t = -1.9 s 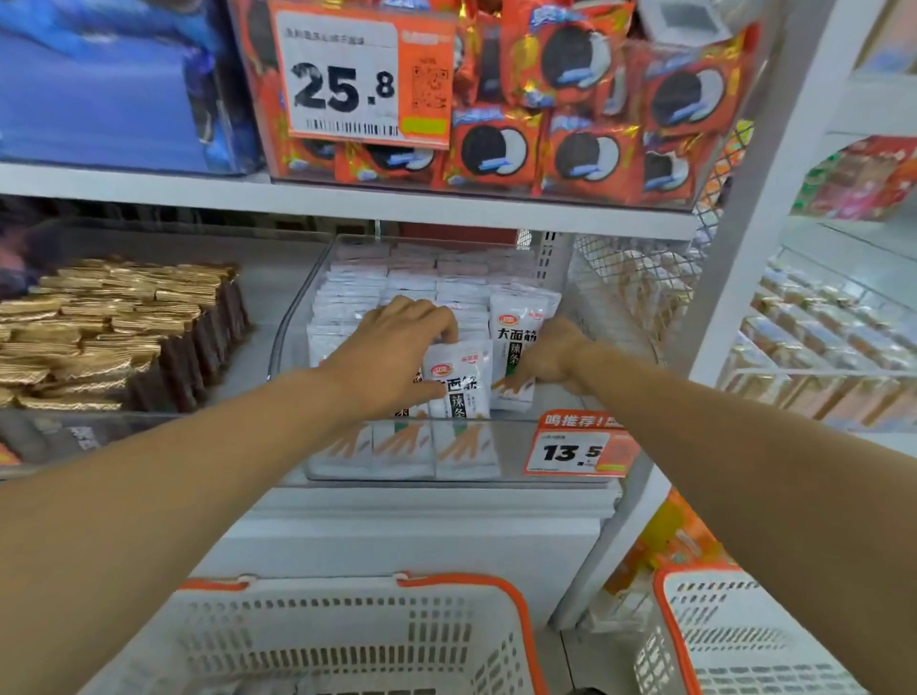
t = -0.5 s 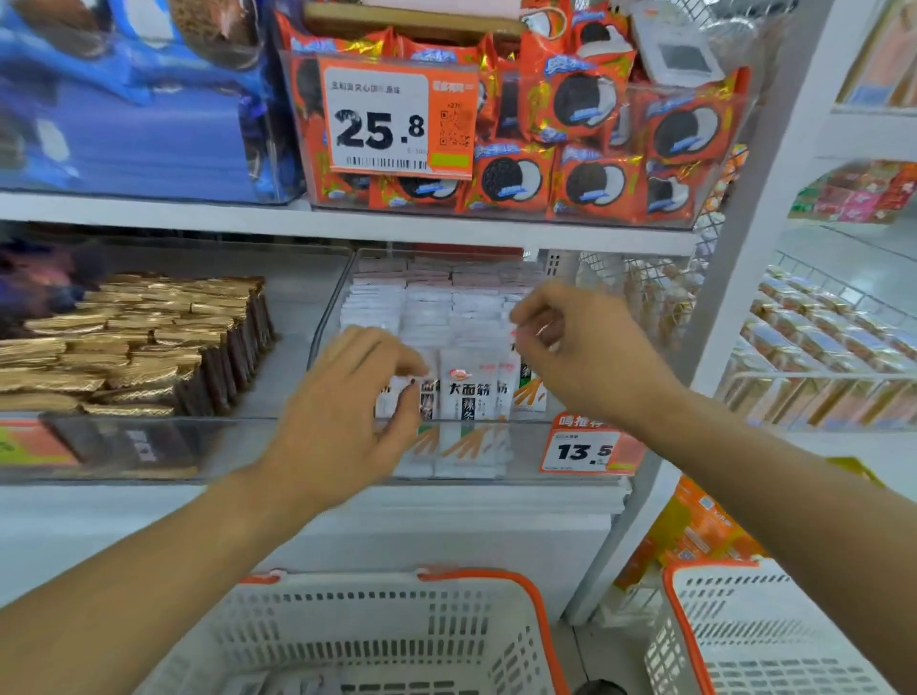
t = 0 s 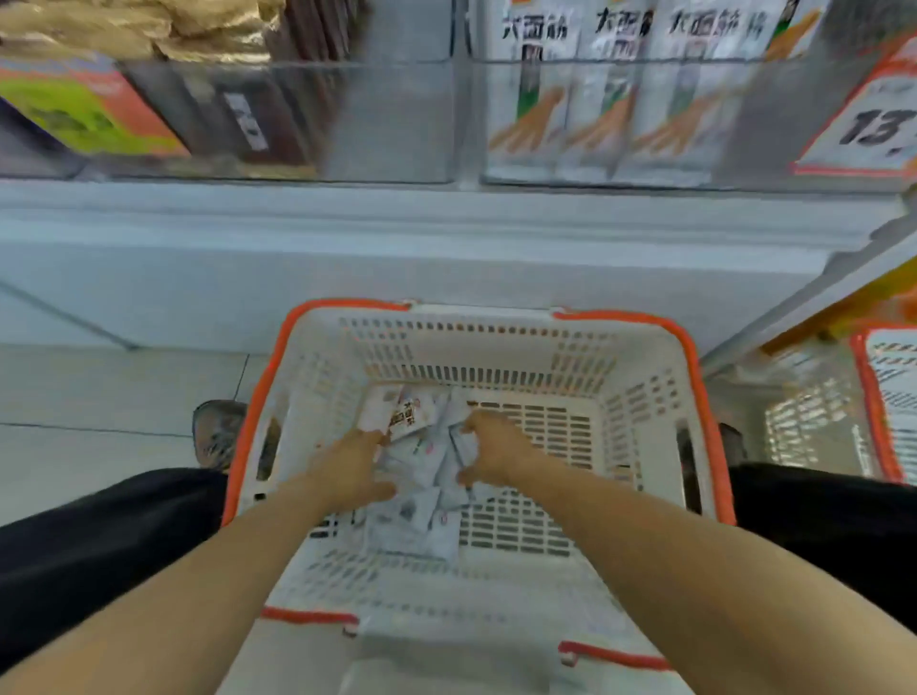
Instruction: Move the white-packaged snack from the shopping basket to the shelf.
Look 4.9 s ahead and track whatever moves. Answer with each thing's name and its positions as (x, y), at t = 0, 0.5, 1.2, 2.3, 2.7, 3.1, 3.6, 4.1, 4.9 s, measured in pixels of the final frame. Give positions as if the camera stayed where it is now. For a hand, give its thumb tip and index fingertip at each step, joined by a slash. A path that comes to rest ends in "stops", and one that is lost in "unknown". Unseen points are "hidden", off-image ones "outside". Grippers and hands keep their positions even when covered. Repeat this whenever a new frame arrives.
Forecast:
bunch of white snack packets: (413, 427) (414, 426) (428, 434) (407, 466) (421, 464) (418, 478) (408, 466) (410, 469) (414, 449)
left hand: (399, 482)/(386, 436) (404, 452)/(380, 422) (409, 412)/(409, 437) (392, 420)/(427, 443) (428, 480)/(427, 466) (434, 476)/(431, 468) (425, 463)/(425, 450) (427, 464)/(431, 469) (425, 442)/(429, 442)
right hand: (453, 481)/(464, 432) (416, 427)/(437, 397) (447, 411)/(442, 402) (465, 461)/(448, 454) (459, 461)/(479, 443) (477, 437)/(489, 421) (469, 453)/(479, 442) (446, 462)/(434, 447) (485, 454)/(497, 442)

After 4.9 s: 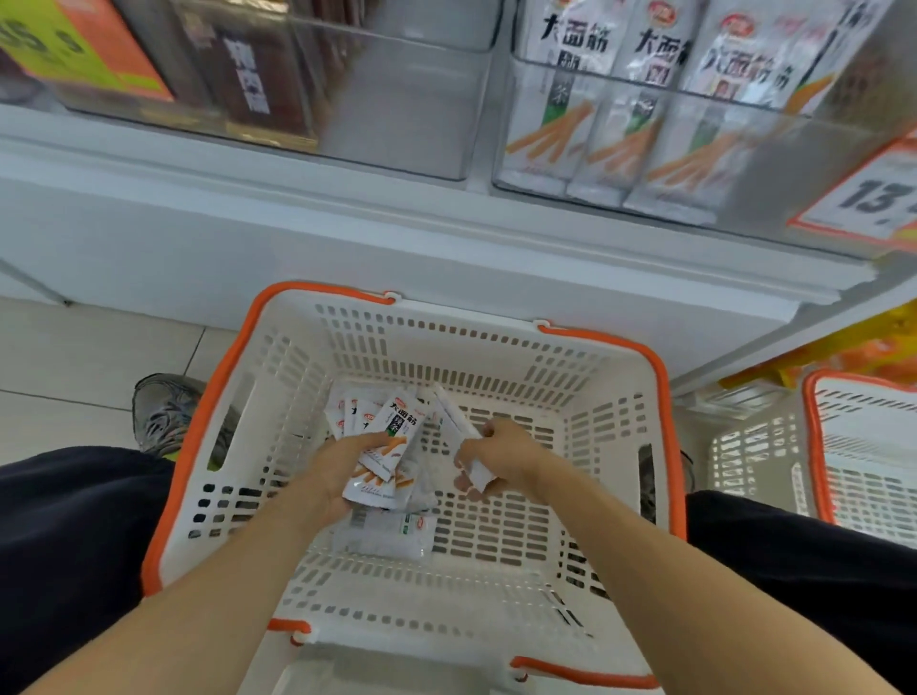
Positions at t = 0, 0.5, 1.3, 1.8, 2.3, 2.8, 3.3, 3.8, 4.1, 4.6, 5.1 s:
bunch of white snack packets: (381, 447) (466, 366) (559, 159) outside (734, 138) (738, 155) (745, 154) (751, 140) (741, 152) (746, 154) (779, 138)
left hand: (394, 440)/(397, 441) (475, 339)/(491, 348) outside (790, 18)/outside (740, 88)/outside (751, 69)/outside (732, 59)/outside (741, 59)/outside (736, 64)/outside (759, 41)/outside (391, 416)/(385, 406)
right hand: (454, 459)/(468, 448) (491, 360)/(501, 353) (617, 155)/(626, 9) outside (787, 153)/(822, 100) (804, 148)/(817, 120) (829, 131)/(860, 111) (824, 74)/outside (805, 104)/outside (845, 80)/outside (481, 411)/(489, 402)

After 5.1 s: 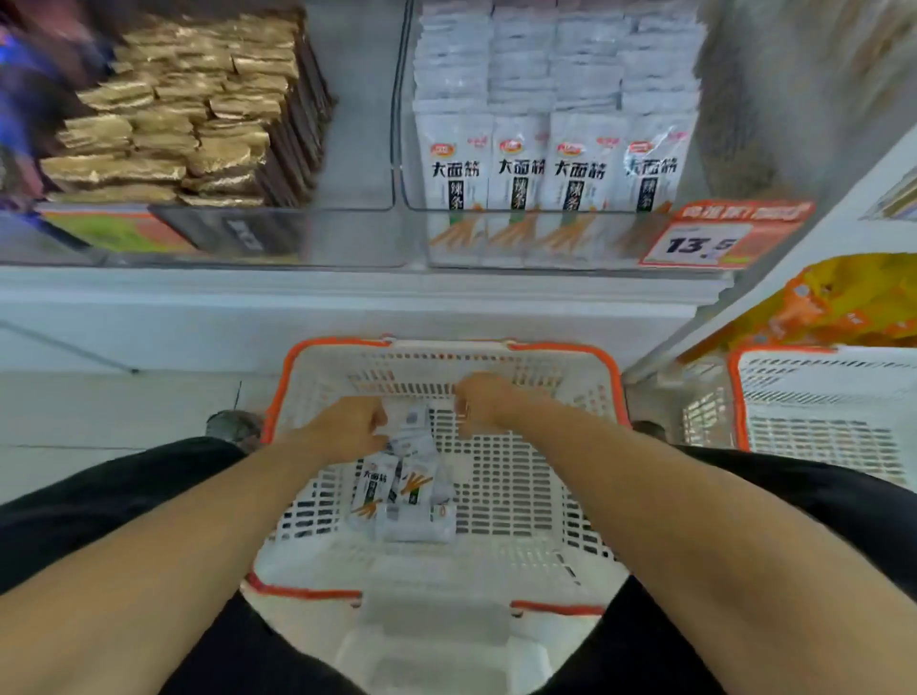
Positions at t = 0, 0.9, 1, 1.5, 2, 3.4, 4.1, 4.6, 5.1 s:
bunch of white snack packets: (401, 494) (392, 465) (388, 460) (387, 459) (392, 490) (368, 500) (357, 499) (352, 483) (398, 487)
left hand: (389, 436)/(383, 428) (369, 451)/(374, 462) (362, 438)/(388, 451) (389, 469)/(392, 460) (382, 496)/(384, 494) (366, 504)/(363, 502) (361, 499)/(356, 496) (359, 488)/(360, 482) (406, 491)/(405, 490)
right hand: (456, 422)/(465, 412) (433, 454)/(435, 441) (423, 458)/(417, 442) (406, 489)/(417, 472) (424, 492)/(442, 456) (403, 507)/(415, 487) (392, 521)/(409, 494) (410, 444)/(407, 426) (415, 480)/(419, 473)

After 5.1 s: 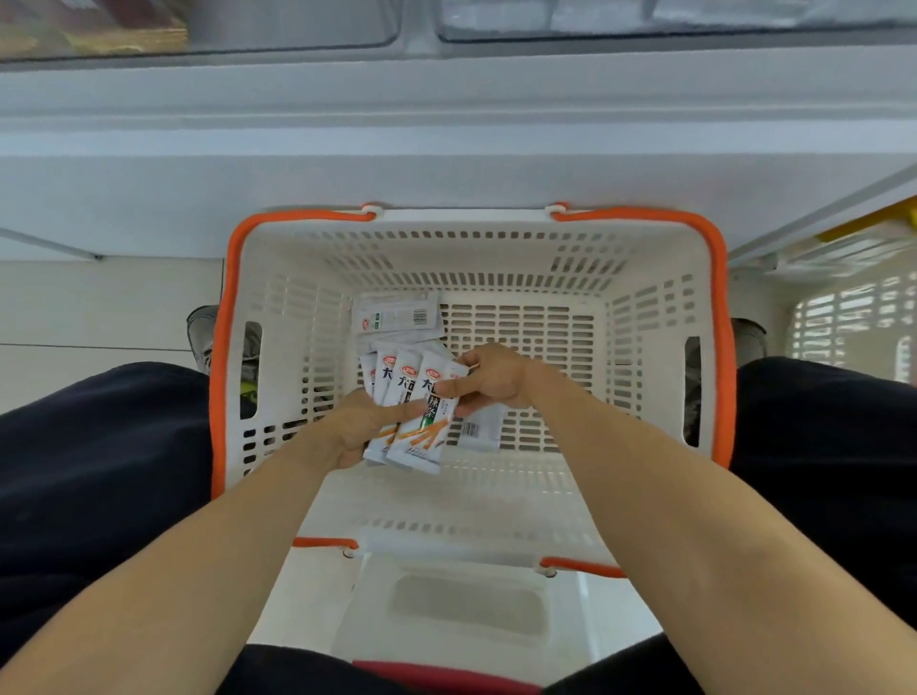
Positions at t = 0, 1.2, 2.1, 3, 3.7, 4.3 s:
bunch of white snack packets: (415, 407) (382, 267) (474, 273) (856, 78) outside hidden
left hand: (425, 411)/(425, 406) (389, 241)/(422, 236) (482, 222)/(523, 198) outside unknown
right hand: (437, 396)/(442, 386) (441, 274)/(429, 269) (765, 372)/(745, 317) (816, 198)/(696, 47) unknown

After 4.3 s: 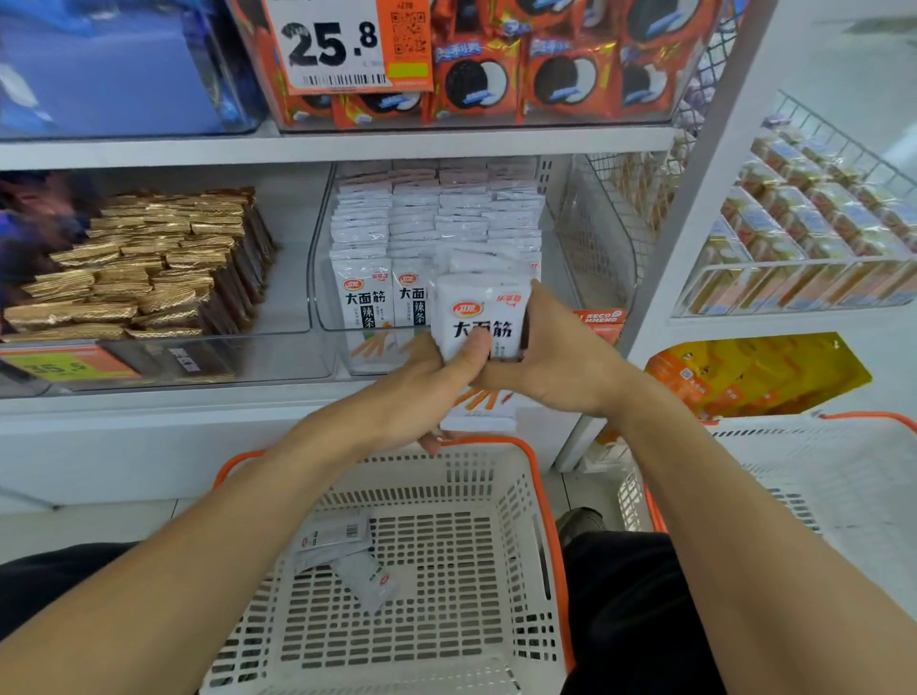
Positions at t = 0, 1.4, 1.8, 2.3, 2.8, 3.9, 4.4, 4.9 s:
bunch of white snack packets: (481, 337) (616, 223) (564, 235) (546, 211) (544, 206) hidden hidden hidden
bunch of white snack packets: (341, 552) (341, 552) (341, 552) (341, 552) (341, 552) (341, 552) (336, 537) (322, 531)
left hand: (489, 324)/(485, 334) (550, 277)/(525, 195) (531, 279)/(521, 200) (526, 274)/(518, 203) (525, 272)/(521, 202) (344, 533)/(342, 521) (335, 570)/(320, 515) (338, 545)/(347, 551)
right hand: (465, 374)/(467, 296) (636, 236)/(640, 184) (584, 223)/(572, 178) (542, 210)/(548, 155) (546, 218)/(547, 154) (396, 543)/(408, 512) (359, 602)/(382, 563) (373, 536)/(371, 523)

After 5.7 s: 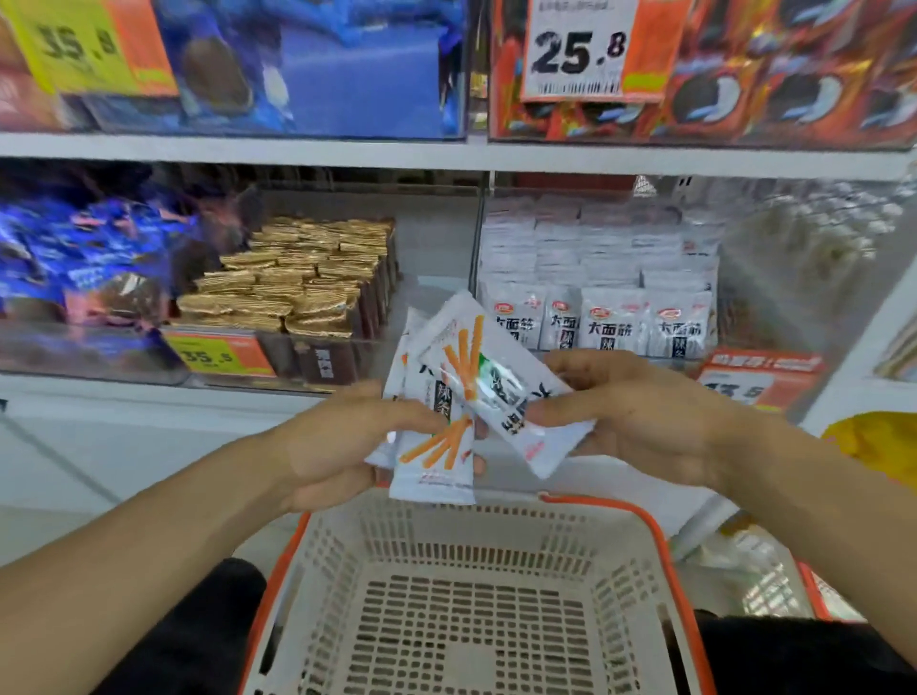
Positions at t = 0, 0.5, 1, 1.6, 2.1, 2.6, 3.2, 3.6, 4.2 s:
bunch of white snack packets: (466, 394) (492, 401) (517, 409) (489, 452) (491, 389) (549, 427) (837, 282) (759, 281) (713, 298)
left hand: (451, 433)/(469, 416) (468, 386)/(488, 376) (451, 451)/(476, 447) (436, 514)/(457, 501) (507, 415)/(522, 398) (540, 495)/(559, 445) (745, 346)/(711, 288) (661, 349)/(673, 262) (655, 345)/(668, 263)
right hand: (529, 426)/(509, 396) (539, 396)/(543, 373) (538, 365)/(550, 336) (483, 418)/(486, 377) (502, 340)/(519, 317) (552, 436)/(529, 356) (805, 313)/(833, 224) (761, 281)/(734, 244) (703, 315)/(690, 254)

